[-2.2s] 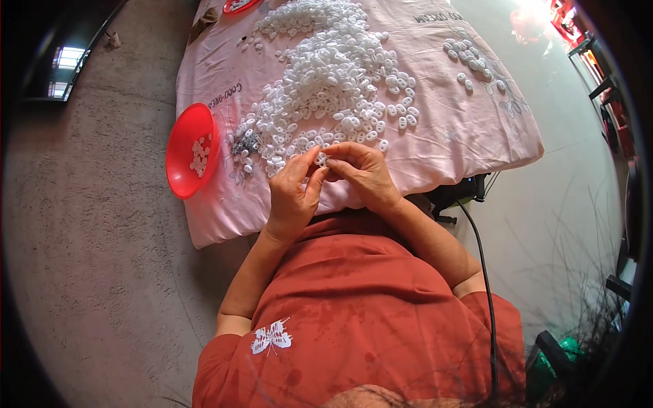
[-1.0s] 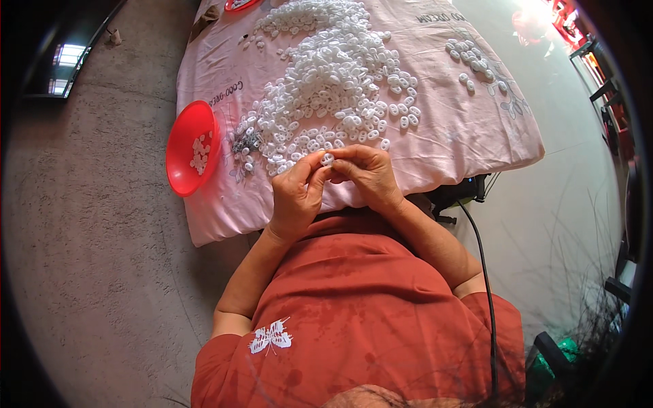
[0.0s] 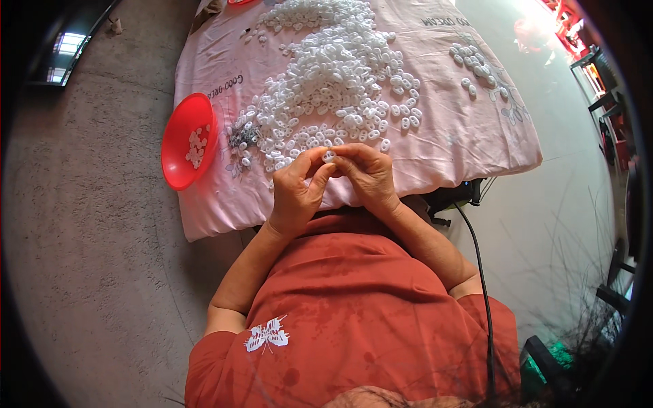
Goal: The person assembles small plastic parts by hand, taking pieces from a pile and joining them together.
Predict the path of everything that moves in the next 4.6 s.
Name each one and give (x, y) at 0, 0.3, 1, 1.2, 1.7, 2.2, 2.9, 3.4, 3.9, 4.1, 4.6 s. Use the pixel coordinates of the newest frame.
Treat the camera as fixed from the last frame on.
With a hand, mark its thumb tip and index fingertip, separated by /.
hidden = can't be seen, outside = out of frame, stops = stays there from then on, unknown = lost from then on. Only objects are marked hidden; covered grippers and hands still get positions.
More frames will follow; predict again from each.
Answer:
left hand: (330, 165)/(328, 152) (322, 163)/(322, 157) (220, 137)/(213, 129) (235, 137)/(233, 129) (244, 134)/(244, 128) (246, 133)/(245, 127) (253, 140)/(252, 132) (258, 140)/(259, 131) (263, 140)/(264, 133) (270, 151)/(271, 144) (302, 174)/(304, 164)
right hand: (337, 159)/(331, 151) (333, 162)/(326, 156) (497, 331)/(495, 343) (485, 336)/(455, 368) (457, 373)/(413, 399) (400, 378)/(342, 390) (523, 293)/(472, 343) (342, 406)/(284, 385) (323, 303)/(282, 271) (338, 273)/(310, 247) (397, 250)/(366, 233)

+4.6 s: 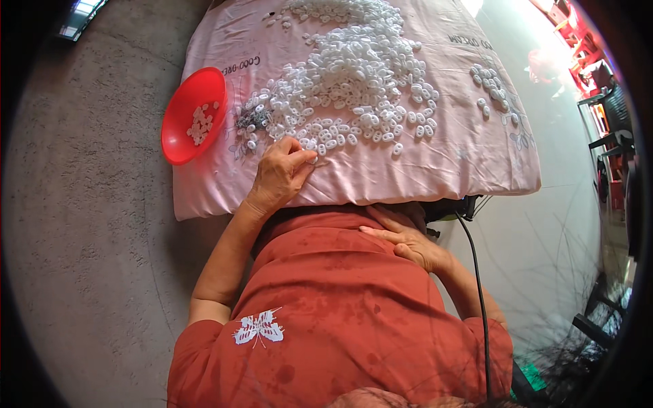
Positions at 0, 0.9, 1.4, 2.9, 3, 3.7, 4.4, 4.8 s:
white oval plastic shell: hidden (305, 144) (328, 161) hidden hidden hidden hidden hidden
left hand: (308, 165)/(312, 155) (303, 146)/(308, 139) (325, 166)/(328, 150) (328, 157)/(327, 164) (325, 154)/(326, 161) (316, 153)/(321, 154) (318, 162)/(323, 151) (327, 167)/(332, 154)
right hand: (397, 253)/(365, 232) (393, 233)/(391, 223) (342, 180)/(341, 162) (342, 166)/(336, 172) (343, 166)/(336, 171) (342, 162)/(345, 165) (349, 162)/(351, 156) (339, 169)/(339, 167)

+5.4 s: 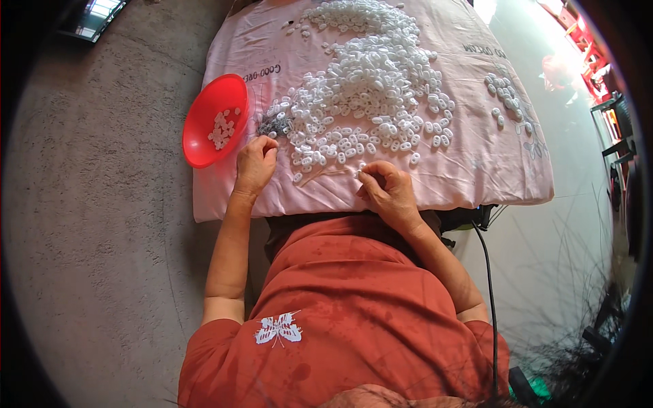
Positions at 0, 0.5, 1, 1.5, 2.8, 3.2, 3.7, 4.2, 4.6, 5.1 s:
small white plastic insert: (360, 173) (359, 172) (360, 170) (359, 168) (361, 167) (381, 160) (379, 156) (377, 157) (374, 160) (369, 165)
left hand: (274, 148)/(274, 145) (283, 146)/(282, 144) (330, 159)/(338, 157) (349, 164)/(355, 163) (351, 166)/(357, 165) (348, 165)/(350, 161) (357, 172)/(360, 165) (359, 175)/(357, 167) (358, 169)/(359, 163) (347, 158)/(351, 153)
right hand: (362, 176)/(363, 178) (362, 175)/(362, 177) (363, 172)/(359, 176) (362, 171)/(358, 175) (364, 174)/(360, 177) (385, 163)/(380, 164) (384, 158)/(381, 157) (382, 160)/(379, 160) (379, 161)/(377, 163) (373, 166)/(371, 171)

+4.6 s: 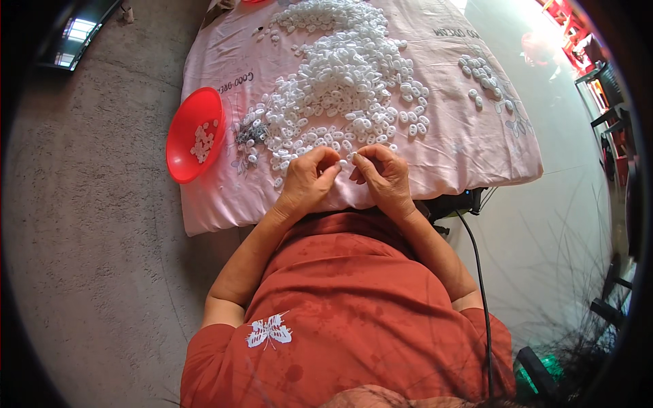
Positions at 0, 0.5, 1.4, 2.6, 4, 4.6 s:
small white plastic insert: (351, 156) (347, 162) (340, 164) (340, 164) (339, 164) hidden
left hand: (337, 167)/(337, 161) (324, 158)/(328, 152) (323, 159)/(327, 152) (328, 161)/(331, 154) (335, 164)/(336, 159) (337, 174)/(334, 158)
right hand: (356, 157)/(354, 159) (351, 163)/(349, 167) (345, 166)/(343, 172) stops

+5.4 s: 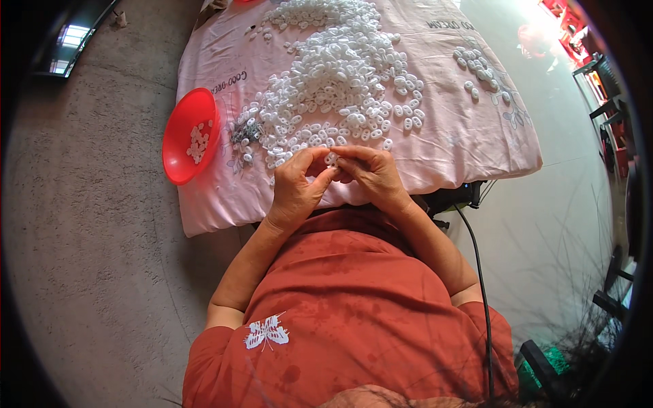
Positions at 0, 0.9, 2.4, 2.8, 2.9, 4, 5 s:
white oval plastic shell: (332, 159) (334, 161) (342, 157) (291, 137) (224, 126) hidden hidden
white oval plastic shell: hidden hidden hidden hidden hidden (284, 157) (319, 163)
left hand: (333, 169)/(329, 155) (334, 171)/(336, 158) (341, 167)/(342, 155) (285, 142)/(285, 140) (221, 130)/(220, 127) (284, 155)/(282, 150) (311, 166)/(311, 162)
right hand: (340, 161)/(332, 151) (343, 164)/(335, 157) (350, 162)/(345, 152) stops

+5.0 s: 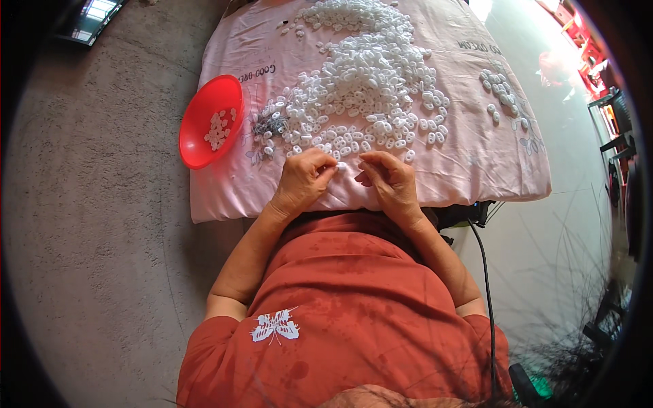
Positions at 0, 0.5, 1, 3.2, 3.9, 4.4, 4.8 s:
left hand: (332, 167)/(333, 163) (293, 146)/(294, 144) (262, 145)/(263, 142) (277, 154)/(278, 151) (281, 148)/(284, 146) (285, 149)/(286, 145) (300, 152)/(302, 151)

